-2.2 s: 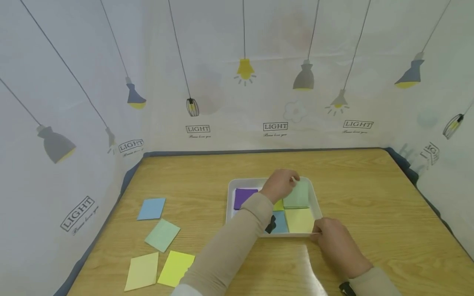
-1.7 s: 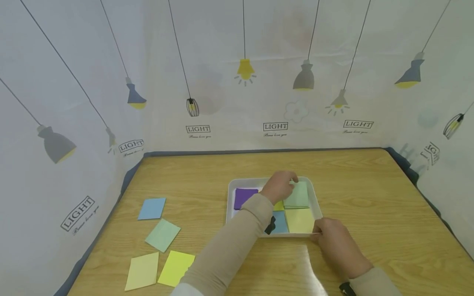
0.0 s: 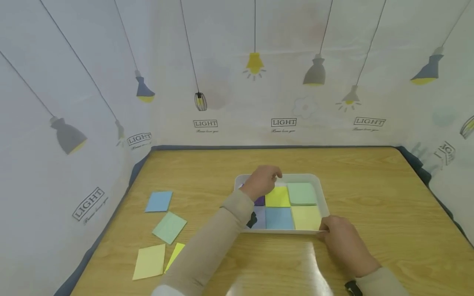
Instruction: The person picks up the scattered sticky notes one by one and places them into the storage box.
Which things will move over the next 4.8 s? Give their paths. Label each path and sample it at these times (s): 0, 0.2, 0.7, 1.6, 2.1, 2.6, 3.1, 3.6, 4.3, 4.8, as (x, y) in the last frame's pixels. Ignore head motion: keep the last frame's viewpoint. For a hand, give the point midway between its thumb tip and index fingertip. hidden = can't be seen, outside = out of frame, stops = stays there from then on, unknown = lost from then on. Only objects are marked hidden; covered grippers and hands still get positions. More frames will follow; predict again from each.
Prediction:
light green sticky note pad: (169, 228) (169, 228) (169, 228) (169, 228) (169, 228) (169, 228) (169, 228) (167, 225) (167, 224) (174, 217)
left hand: (276, 177) (272, 178) (260, 180) (238, 188) (218, 195) (194, 201) (175, 211) (170, 215) (168, 210) (175, 202)

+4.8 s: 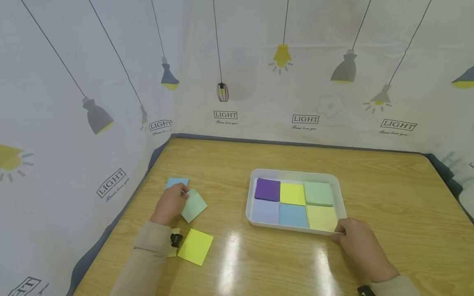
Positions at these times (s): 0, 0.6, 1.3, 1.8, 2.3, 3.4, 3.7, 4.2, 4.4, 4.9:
light green sticky note pad: (192, 205) (206, 194) (228, 187) (247, 185) (264, 186) (296, 189) (305, 190) (312, 191) (314, 191) (317, 193)
left hand: (191, 191) (204, 180) (228, 174) (244, 171) (261, 172) (297, 176) (304, 177) (312, 178) stops

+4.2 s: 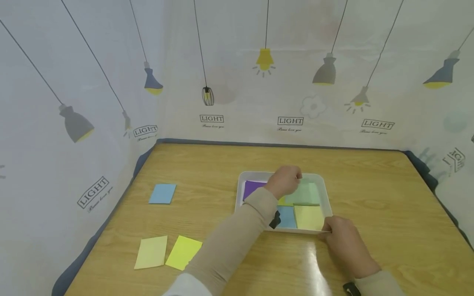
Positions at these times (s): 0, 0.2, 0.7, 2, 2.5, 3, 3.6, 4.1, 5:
left hand: (298, 178) (299, 178) (300, 179) (303, 179) (303, 180) (301, 179) (297, 182) (287, 185) (260, 198)

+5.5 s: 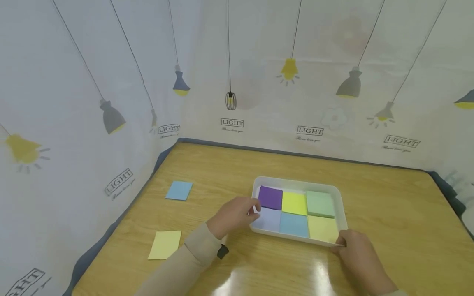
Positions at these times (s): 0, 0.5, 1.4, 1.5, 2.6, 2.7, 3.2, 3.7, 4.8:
bright yellow sticky note pad: (200, 246) (200, 246) (195, 251) (195, 251) (204, 243) (204, 244) (215, 235) (233, 225) (275, 208)
left hand: (258, 212) (235, 220) (207, 241) (207, 241) (212, 227) (212, 226) (224, 220) (241, 209) (280, 195)

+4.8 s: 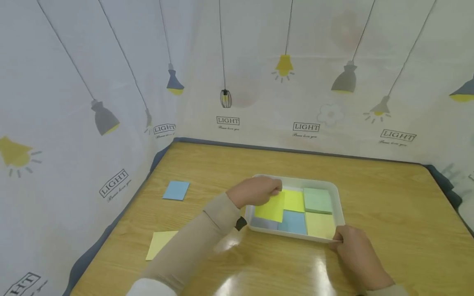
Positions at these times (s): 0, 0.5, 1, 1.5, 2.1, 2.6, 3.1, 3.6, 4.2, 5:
bright yellow sticky note pad: (270, 206) (281, 200) (292, 199) stops
left hand: (276, 192) (287, 186) (297, 186) (296, 186) (295, 186) (295, 186) (292, 187) (291, 187) (281, 188) (250, 186)

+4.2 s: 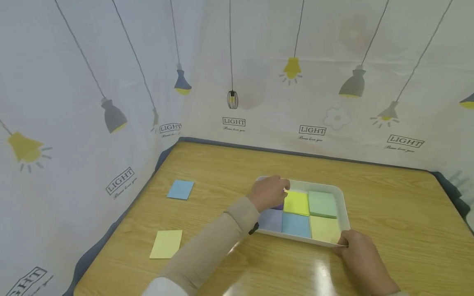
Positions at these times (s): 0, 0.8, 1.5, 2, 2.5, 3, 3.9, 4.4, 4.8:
left hand: (286, 191) (255, 188) (232, 185) (215, 183) (198, 183) (192, 183) stops

